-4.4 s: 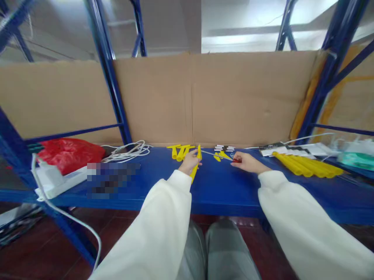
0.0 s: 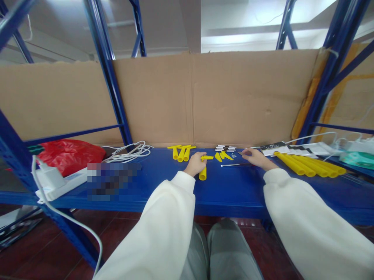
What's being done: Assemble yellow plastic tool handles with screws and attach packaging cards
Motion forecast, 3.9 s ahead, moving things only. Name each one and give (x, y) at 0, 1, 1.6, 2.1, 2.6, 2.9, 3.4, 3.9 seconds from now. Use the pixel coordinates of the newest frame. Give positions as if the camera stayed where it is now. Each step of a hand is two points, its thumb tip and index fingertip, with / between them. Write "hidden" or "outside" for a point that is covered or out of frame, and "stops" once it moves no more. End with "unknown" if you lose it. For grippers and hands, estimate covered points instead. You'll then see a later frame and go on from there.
yellow plastic scraper handle: (203, 168) (205, 169) (205, 169) (204, 169) (204, 167) (203, 167) (200, 158) (189, 151)
black and white packaging card: (226, 146) (225, 146) (225, 147) (224, 132) (226, 135) (231, 133) (227, 139) (217, 147)
left hand: (204, 159)/(208, 153) (203, 160)/(207, 153) (203, 160)/(208, 153) (201, 158)/(204, 153) (197, 158)/(201, 155) (206, 161)/(201, 164) (202, 161)/(199, 158) (190, 147)/(191, 148)
right hand: (241, 155)/(240, 153) (228, 147)/(234, 146) (227, 147)/(233, 146) (232, 132)/(236, 133) (232, 139)/(236, 139) (234, 139)/(238, 140) (233, 142)/(236, 142) (225, 145)/(225, 144)

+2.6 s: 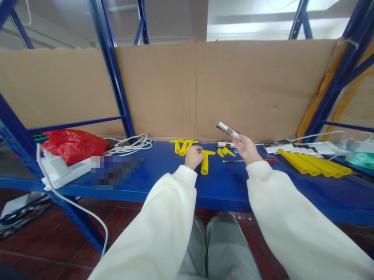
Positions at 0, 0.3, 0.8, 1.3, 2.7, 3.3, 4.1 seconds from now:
yellow plastic scraper handle: (205, 162) (205, 162) (201, 153) (191, 146) hidden (193, 146) (200, 148)
black and white packaging card: (229, 131) (235, 129) (230, 134) (220, 142) (209, 147) (209, 148) (212, 150)
left hand: (199, 152)/(203, 149) (208, 156)/(203, 159) (204, 156)/(201, 153) (192, 141)/(193, 142) unknown
right hand: (235, 135)/(239, 135) (237, 135)/(241, 136) (236, 138)/(239, 138) (228, 141)/(228, 140) (216, 147)/(215, 147) (215, 146)/(217, 146) (214, 145)/(218, 149)

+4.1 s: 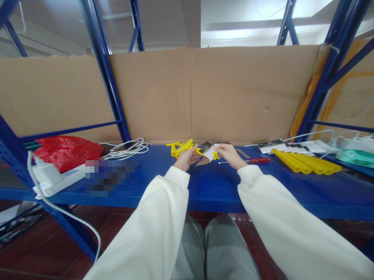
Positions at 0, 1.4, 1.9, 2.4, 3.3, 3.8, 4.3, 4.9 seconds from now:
yellow plastic scraper handle: (196, 151) (200, 155) (199, 156) (200, 154) (203, 153) (203, 153) (208, 148) (217, 141)
black and white packaging card: (207, 152) (202, 155) (200, 156) (202, 156) (206, 154) (206, 154) (209, 148) (218, 140)
left hand: (200, 142)/(198, 146) (201, 146)/(199, 146) (201, 149)/(199, 148) (199, 146)/(195, 145) (196, 153)/(200, 150) (194, 151)/(197, 151) (191, 147)/(193, 147) (213, 147)/(213, 160)
right hand: (209, 147)/(214, 151) (206, 149)/(211, 152) (201, 154)/(208, 152) (201, 155)/(209, 150) (205, 153)/(213, 147) (205, 153)/(212, 148) (208, 147)/(218, 144) (217, 140)/(227, 141)

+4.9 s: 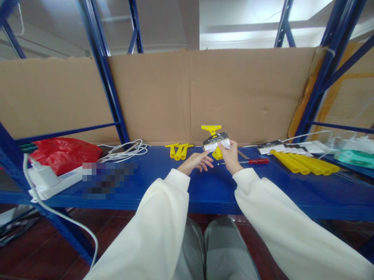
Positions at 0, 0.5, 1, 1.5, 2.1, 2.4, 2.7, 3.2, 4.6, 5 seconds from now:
yellow plastic scraper handle: (216, 142) (214, 146) (210, 149) (216, 157) (218, 161) (220, 163) (219, 165) (212, 166) (210, 171) (208, 172)
black and white packaging card: (217, 142) (213, 144) (210, 146) (215, 142) (220, 142) (220, 143) (216, 144) (211, 146) (208, 151) (204, 154)
left hand: (212, 148)/(212, 161) (215, 153)/(215, 160) (218, 156)/(215, 162) (222, 171)/(217, 174) (221, 179)/(216, 181) (223, 173)/(216, 177) (217, 158)/(215, 152) (211, 153)/(209, 144) (202, 152)/(204, 148) (200, 154)/(201, 150)
right hand: (216, 141)/(226, 142) (213, 144)/(222, 144) (210, 146)/(220, 145) (215, 142)/(224, 144) (220, 141)/(229, 142) (220, 143)/(230, 142) (218, 145)/(227, 140) (215, 148)/(219, 142) (210, 151)/(213, 143) (212, 149)/(213, 143)

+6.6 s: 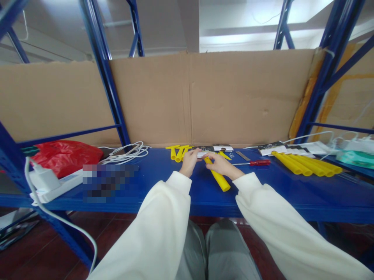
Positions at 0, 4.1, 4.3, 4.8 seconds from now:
yellow plastic scraper handle: (173, 152) (172, 152) (171, 153) (168, 138)
left hand: (198, 149)/(203, 150) (172, 151)/(171, 152) (172, 151)/(172, 152) (172, 146)/(171, 144)
right hand: (208, 165)/(200, 159) (250, 149)/(249, 147) stops

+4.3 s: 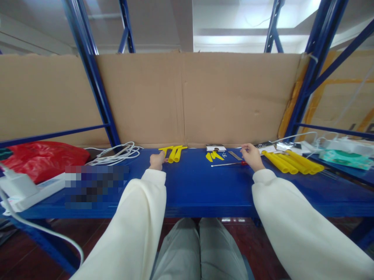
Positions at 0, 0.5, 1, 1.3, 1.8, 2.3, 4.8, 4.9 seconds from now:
yellow plastic scraper handle: (163, 154) (158, 139) (161, 143) (169, 138) (181, 144) (195, 155) (196, 164) (196, 164)
left hand: (164, 152)/(164, 153) (164, 147)/(162, 144) (170, 151)/(167, 148) (174, 149)/(170, 147) (185, 150)/(181, 147) (192, 161)/(193, 157) (197, 165)/(197, 162) (197, 165)/(197, 161)
right hand: (241, 149)/(240, 147) (242, 150)/(240, 149) (241, 151)/(240, 149) (242, 152)/(239, 150) (243, 157)/(239, 154) (246, 159)/(242, 157) unknown

